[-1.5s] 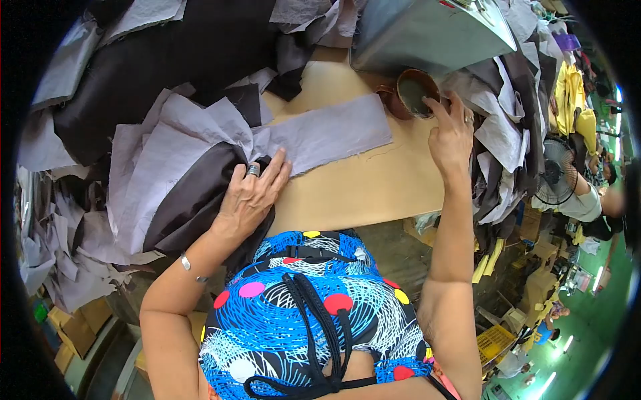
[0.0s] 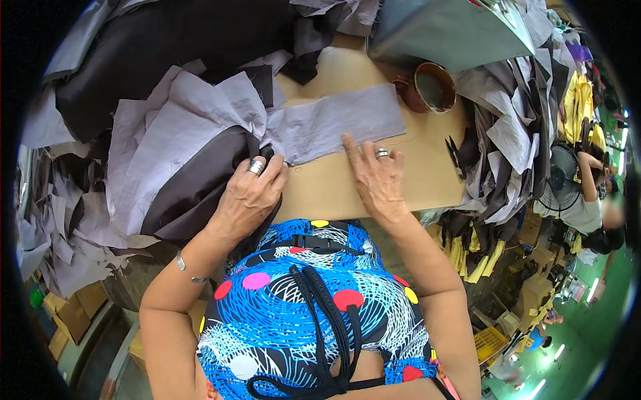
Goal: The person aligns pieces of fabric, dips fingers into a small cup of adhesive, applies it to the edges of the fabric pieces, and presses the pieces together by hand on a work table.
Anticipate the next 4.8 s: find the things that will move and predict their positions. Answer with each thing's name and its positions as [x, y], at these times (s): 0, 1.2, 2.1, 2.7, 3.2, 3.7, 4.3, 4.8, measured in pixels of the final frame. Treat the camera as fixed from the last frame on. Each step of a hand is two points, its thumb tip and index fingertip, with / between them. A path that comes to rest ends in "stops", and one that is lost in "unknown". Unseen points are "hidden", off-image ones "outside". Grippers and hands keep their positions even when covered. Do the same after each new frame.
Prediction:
lavender and dark brown sewn fabric piece: [215, 152] [218, 150] [220, 141] [235, 139] [204, 147] [227, 123] [248, 109] [252, 104]
left hand: [274, 186]/[281, 167] [269, 180]/[277, 164] [228, 186]/[223, 141] [250, 172]/[265, 157] [305, 175]/[312, 159] [286, 183]/[290, 165] [173, 84]/[168, 66] [239, 55]/[224, 26]
right hand: [363, 165]/[349, 134] [309, 186]/[294, 160] [382, 148]/[375, 113] [335, 133]/[322, 80] [252, 105]/[200, 67] [381, 37]/outside [419, 97]/[434, 56] [334, 174]/[312, 153]

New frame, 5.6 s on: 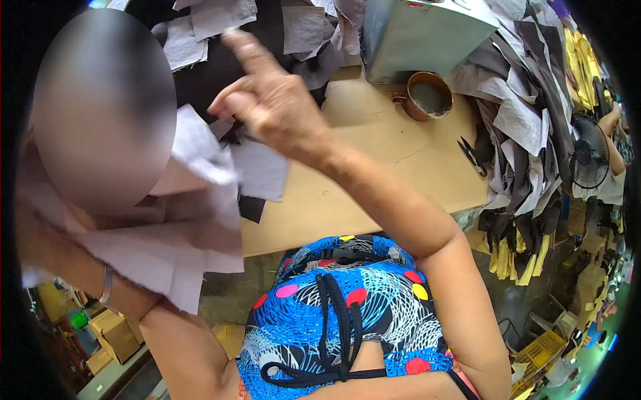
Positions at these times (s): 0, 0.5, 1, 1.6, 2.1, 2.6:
lavender and dark brown sewn fabric piece: [180, 195] [227, 174] [229, 184] [241, 186] [250, 195] [262, 118]
left hand: [109, 166]/[104, 158] [289, 184]/[290, 183] [276, 205]/[281, 195] [249, 205]/[252, 188] [238, 210]/[237, 183] [319, 82]/[339, 61]
right hand: [231, 97]/[234, 34] [381, 151]/[376, 114] [337, 148]/[302, 117] [365, 171]/[335, 130] [364, 200]/[332, 156] [362, 180]/[380, 140]

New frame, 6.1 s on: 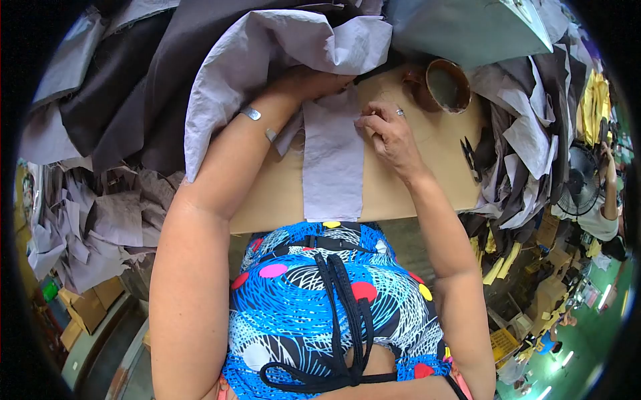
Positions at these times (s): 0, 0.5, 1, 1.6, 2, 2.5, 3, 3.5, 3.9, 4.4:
lavender and dark brown sewn fabric piece: hidden hidden hidden hidden hidden hidden hidden hidden [266, 47] [257, 35]
right hand: [366, 127]/[358, 116] [414, 138]/[402, 120] [467, 117]/[456, 98] [368, 141]/[355, 135] [372, 162]/[360, 156] [374, 202]/[359, 195] [375, 224]/[360, 209] [370, 219]/[361, 201] [397, 133]/[383, 97] unknown

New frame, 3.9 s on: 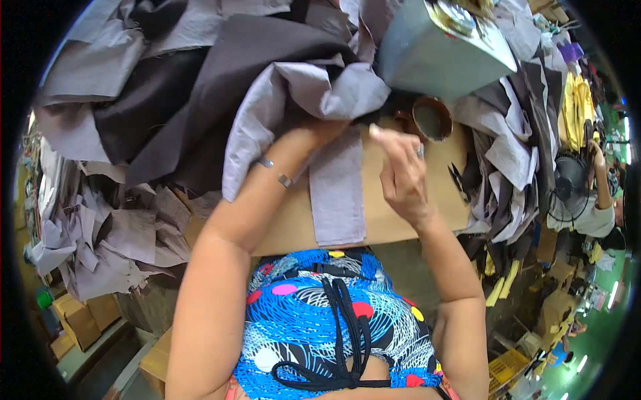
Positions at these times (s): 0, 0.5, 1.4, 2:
lavender and dark brown sewn fabric piece: [275, 90] [273, 80] [242, 142] [305, 144]
left hand: [353, 106]/[353, 81] [336, 113]/[344, 92] [199, 242]/[211, 221] [225, 221]/[230, 196]
right hand: [387, 161]/[374, 132] [334, 8]/outside [308, 74]/[325, 11] [489, 105]/[545, 70]

